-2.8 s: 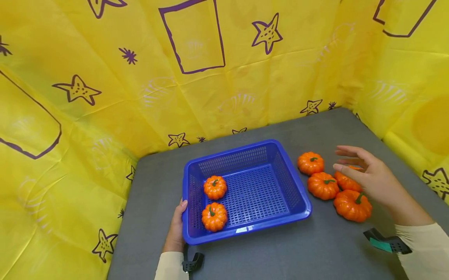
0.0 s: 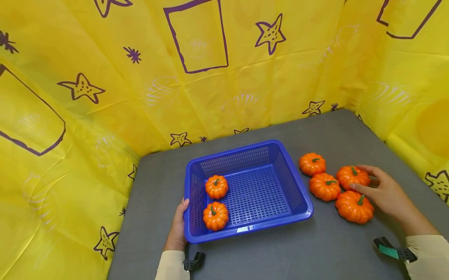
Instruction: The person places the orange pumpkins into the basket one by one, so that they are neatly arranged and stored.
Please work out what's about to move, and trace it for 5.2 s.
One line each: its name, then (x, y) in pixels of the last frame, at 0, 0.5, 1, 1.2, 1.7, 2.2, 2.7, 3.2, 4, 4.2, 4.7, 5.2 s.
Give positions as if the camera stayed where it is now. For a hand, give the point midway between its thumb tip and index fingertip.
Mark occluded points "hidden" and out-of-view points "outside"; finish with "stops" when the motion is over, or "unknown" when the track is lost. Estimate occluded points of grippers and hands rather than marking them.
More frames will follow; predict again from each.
small orange pumpkin: (353, 177) (356, 175) (357, 173) (357, 171) (354, 168) (347, 167) (337, 167) (325, 169) (306, 168) (302, 168) (291, 168) (279, 167)
right hand: (355, 176) (359, 173) (360, 170) (360, 169) (357, 166) (351, 165) (341, 166) (328, 168) (309, 168) (304, 168) (291, 168) (278, 168)

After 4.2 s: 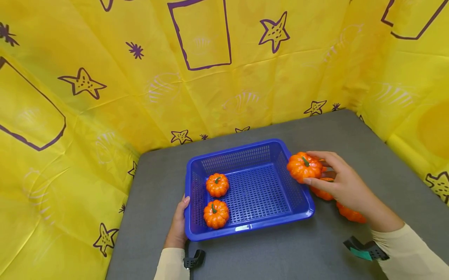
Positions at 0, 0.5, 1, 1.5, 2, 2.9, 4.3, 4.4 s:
small orange pumpkin: (304, 167) (293, 167) (282, 166) (270, 165) (258, 164) (241, 163) (236, 169) (235, 170)
right hand: (306, 168) (293, 168) (281, 167) (269, 165) (256, 164) (239, 162) (231, 169) (231, 170)

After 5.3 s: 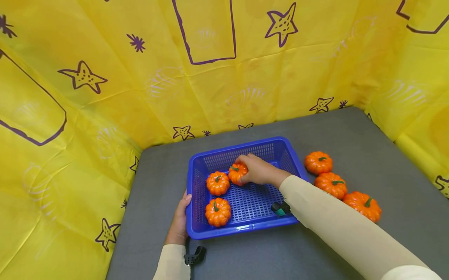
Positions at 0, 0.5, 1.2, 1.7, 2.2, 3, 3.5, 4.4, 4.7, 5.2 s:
right hand: (234, 174) (236, 171) (235, 162) (238, 156) (244, 155) (258, 157) (268, 159) (299, 164) (314, 164) (336, 165)

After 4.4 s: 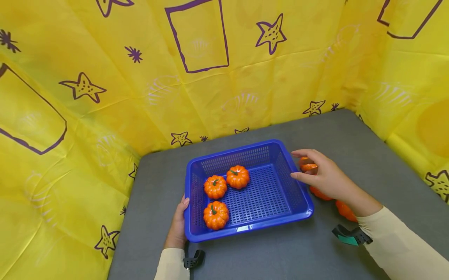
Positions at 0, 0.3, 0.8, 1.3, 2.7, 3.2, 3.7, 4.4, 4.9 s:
larger orange pumpkin: (350, 210) (350, 210) (350, 210) (350, 210) (355, 207) (355, 206) (356, 205) (359, 200) (358, 196)
right hand: (292, 164) (306, 163) (327, 164) (344, 170) (351, 194) (351, 196) (351, 194) (356, 189) (355, 186)

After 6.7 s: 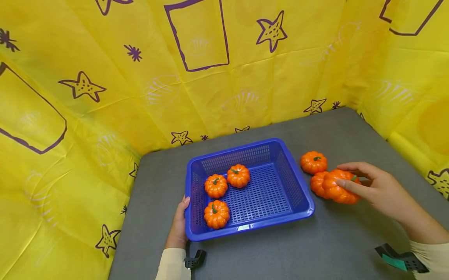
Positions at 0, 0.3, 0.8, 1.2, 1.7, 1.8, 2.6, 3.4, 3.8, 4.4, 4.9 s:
larger orange pumpkin: (342, 187) (335, 187) (324, 188) (312, 191) (304, 194) (302, 195) (286, 198) (266, 202) (259, 204) (249, 207) (243, 208)
right hand: (340, 177) (334, 178) (320, 180) (307, 183) (297, 186) (296, 187) (277, 191) (256, 196) (250, 199) (241, 201) (234, 203)

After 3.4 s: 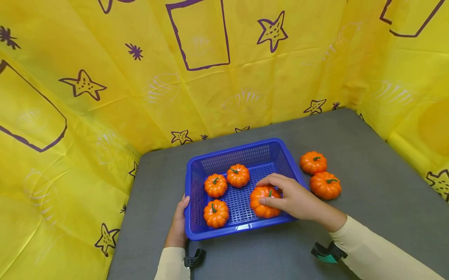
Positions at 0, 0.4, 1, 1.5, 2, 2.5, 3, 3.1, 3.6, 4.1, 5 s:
larger orange pumpkin: (266, 201) (259, 204) (249, 207) (243, 207) stops
right hand: (256, 196) (250, 198) (241, 201) (234, 203) (236, 205) (236, 202) (237, 196) (239, 195) (257, 179) (273, 169) (305, 166)

